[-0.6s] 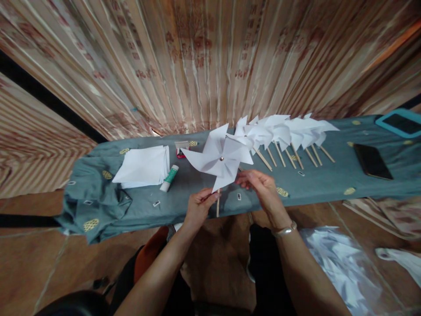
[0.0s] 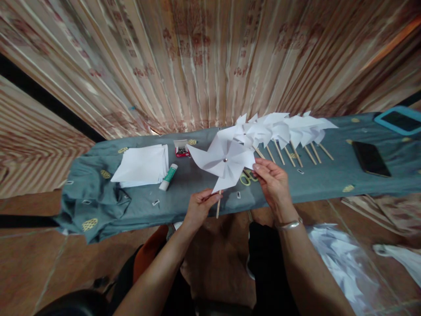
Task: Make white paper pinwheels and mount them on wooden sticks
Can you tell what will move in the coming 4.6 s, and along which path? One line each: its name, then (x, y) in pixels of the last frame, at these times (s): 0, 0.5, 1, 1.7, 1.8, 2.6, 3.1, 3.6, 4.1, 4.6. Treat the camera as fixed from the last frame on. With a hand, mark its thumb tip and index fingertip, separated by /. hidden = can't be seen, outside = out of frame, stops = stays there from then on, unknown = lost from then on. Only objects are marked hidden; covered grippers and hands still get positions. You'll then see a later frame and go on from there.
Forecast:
white paper pinwheel on a wooden stick: (225, 162) (220, 159) (218, 159) (219, 159) (219, 159) (209, 153) (213, 152) (215, 154) stops
left hand: (223, 195)/(222, 192) (222, 193)/(220, 189) (220, 193)/(219, 189) (220, 193)/(219, 189) (220, 192)/(219, 189) (216, 188)/(215, 185) (220, 192)/(218, 187) (223, 194)/(220, 189) stops
right hand: (252, 166)/(255, 161) (244, 172)/(247, 167) (238, 177)/(238, 172) (227, 185)/(228, 180) (225, 188)/(225, 181) (211, 209)/(212, 211) (213, 204)/(213, 208) (233, 184)/(232, 173) (235, 180)/(233, 174) (237, 180)/(234, 181)

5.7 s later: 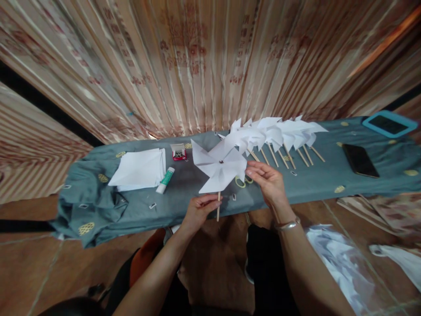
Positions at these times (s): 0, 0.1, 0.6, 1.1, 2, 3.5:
white paper pinwheel on a wooden stick: (221, 163) (220, 163) (215, 161) (215, 160) (203, 153) (234, 139)
left hand: (223, 202)/(221, 197) (223, 201)/(220, 197) (220, 199)/(218, 194) (221, 199)/(219, 194) (217, 190)/(215, 186) (222, 182)/(220, 179)
right hand: (246, 171)/(247, 164) (244, 173)/(245, 166) (232, 182)/(232, 176) (226, 186)/(226, 181) (213, 201)/(215, 205) (243, 169)/(246, 174)

